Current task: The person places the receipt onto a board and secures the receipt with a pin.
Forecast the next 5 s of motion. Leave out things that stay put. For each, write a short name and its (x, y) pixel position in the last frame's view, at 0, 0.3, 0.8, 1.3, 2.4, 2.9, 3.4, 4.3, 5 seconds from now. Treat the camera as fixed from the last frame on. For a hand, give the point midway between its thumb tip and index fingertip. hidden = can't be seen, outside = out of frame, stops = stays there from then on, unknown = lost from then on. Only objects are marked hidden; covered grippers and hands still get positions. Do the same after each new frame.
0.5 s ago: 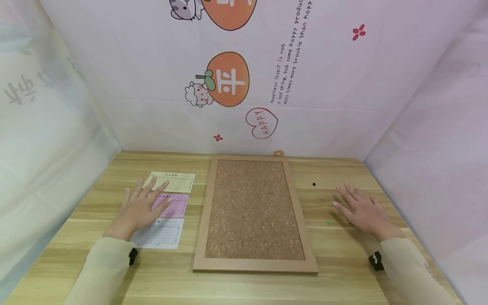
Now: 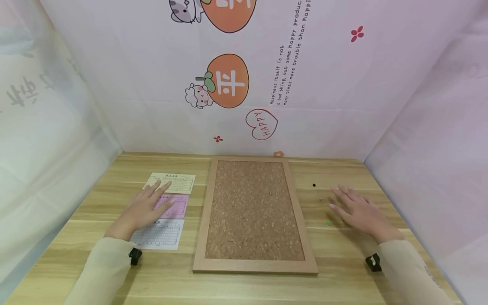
left hand: (176, 192) (177, 191) (176, 192) (174, 190) (174, 186) (170, 176) (159, 172) (156, 179) (158, 182)
right hand: (337, 197) (334, 198) (325, 200) (315, 204) (299, 209) stops

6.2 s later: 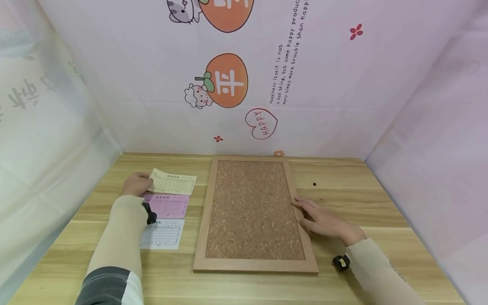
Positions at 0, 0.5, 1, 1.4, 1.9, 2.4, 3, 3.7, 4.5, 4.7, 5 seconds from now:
yellow paper receipt: (171, 183) (172, 181) (174, 180) (173, 178) (173, 176) (172, 173) (172, 170) (182, 168) (201, 167) (205, 168) (211, 169)
left hand: (154, 179) (155, 176) (157, 173) (156, 172) (155, 169) (155, 168) (155, 164) (166, 167) (184, 167) (189, 168) (194, 169)

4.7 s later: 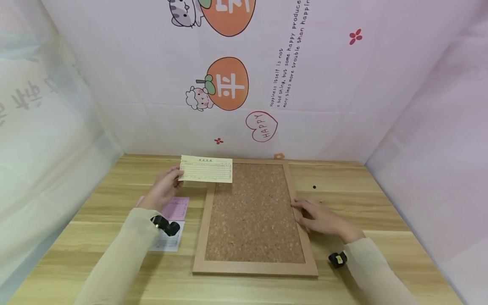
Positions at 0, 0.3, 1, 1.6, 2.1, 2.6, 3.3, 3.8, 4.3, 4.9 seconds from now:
yellow paper receipt: (206, 169) (212, 171) (223, 173) (231, 175) (236, 176) (241, 175) (245, 177) (248, 178) (251, 179) (252, 178)
left hand: (189, 170) (194, 171) (206, 173) (214, 173) (220, 174) (224, 174) (228, 175) (230, 176) (234, 176) (236, 177)
right hand: (299, 211) (299, 210) (292, 201) (282, 189) (272, 184) (269, 181) (271, 181) (274, 182) (277, 183) (278, 182)

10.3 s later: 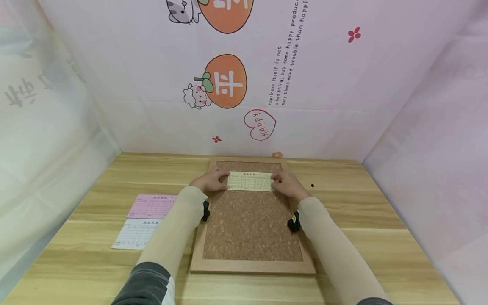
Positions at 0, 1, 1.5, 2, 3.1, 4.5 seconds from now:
right hand: (277, 181) (280, 178) (292, 174) (304, 176) (317, 183) (317, 188)

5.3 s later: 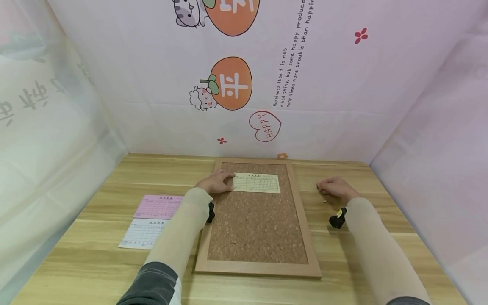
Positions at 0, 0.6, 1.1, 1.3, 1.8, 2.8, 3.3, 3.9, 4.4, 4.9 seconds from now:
black pushpin: (318, 187) (318, 185) (314, 180) (313, 179) (302, 175) (275, 173) (264, 172) (255, 172) stops
right hand: (322, 186) (322, 184) (319, 180) (317, 177) (307, 174) (281, 172) (269, 172) (260, 172) stops

